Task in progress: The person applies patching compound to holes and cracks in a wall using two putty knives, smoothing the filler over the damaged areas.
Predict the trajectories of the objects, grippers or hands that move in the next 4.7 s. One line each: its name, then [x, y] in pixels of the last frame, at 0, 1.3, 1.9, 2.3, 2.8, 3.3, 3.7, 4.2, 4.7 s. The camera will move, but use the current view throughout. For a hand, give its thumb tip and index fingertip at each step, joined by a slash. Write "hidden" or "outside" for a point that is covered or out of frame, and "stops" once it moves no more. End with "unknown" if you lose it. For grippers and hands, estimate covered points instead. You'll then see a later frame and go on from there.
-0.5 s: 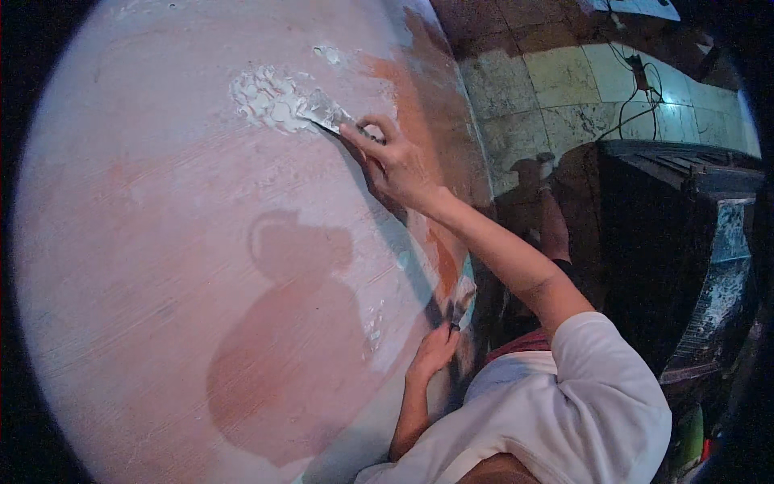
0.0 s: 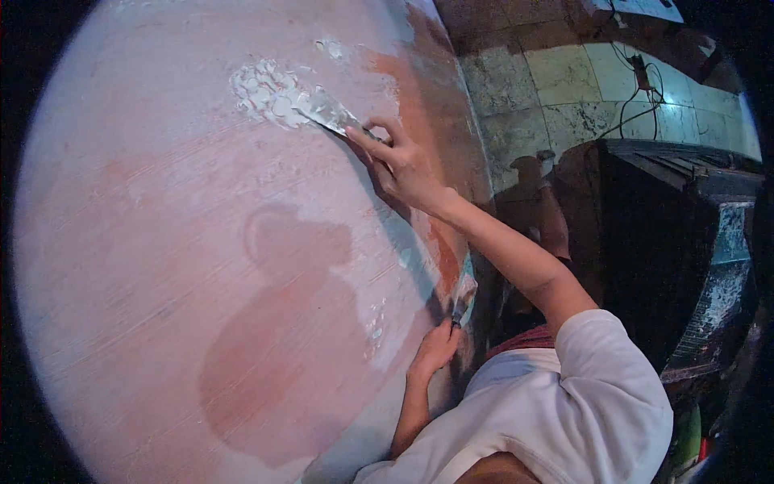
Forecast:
wide putty knife with black handle: [343, 123] [356, 131] [361, 115] [354, 121] [347, 105] [306, 57] [315, 81] [280, 100] [280, 94]
right hand: [372, 153]/[354, 128] [399, 140]/[361, 126] [405, 135]/[370, 118] [397, 132]/[364, 117] [389, 113]/[353, 101] [349, 62]/[313, 52] [371, 88]/[328, 79] [337, 105]/[292, 99] [336, 109]/[288, 98]

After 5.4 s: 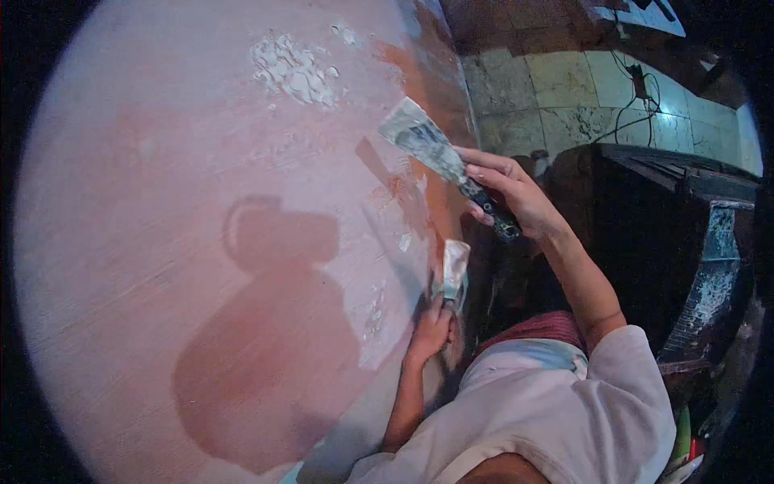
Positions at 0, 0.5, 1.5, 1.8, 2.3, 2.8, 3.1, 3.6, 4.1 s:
wide putty knife with black handle: [452, 167] [487, 187] [483, 203] [530, 157] [510, 115] [511, 113] [508, 91] [499, 66] [533, 87]
narrow putty knife with black handle: [450, 292] [440, 266] [436, 260] [432, 215] [429, 143] [426, 128] [432, 133] [429, 137] [428, 123]
left hand: [449, 303]/[449, 301] [440, 273]/[455, 269] [419, 266]/[444, 271] [422, 219]/[447, 221] [414, 152]/[440, 155] [408, 137]/[432, 143] [418, 138]/[443, 148] [413, 145]/[437, 148] [406, 136]/[433, 146]
right hand: [470, 164]/[445, 153] [517, 208]/[494, 184] [518, 217]/[496, 204] [546, 180]/[534, 153] [541, 142]/[519, 108] [548, 132]/[521, 99] [532, 92]/[511, 83] [540, 100]/[507, 54] [556, 123]/[535, 81]

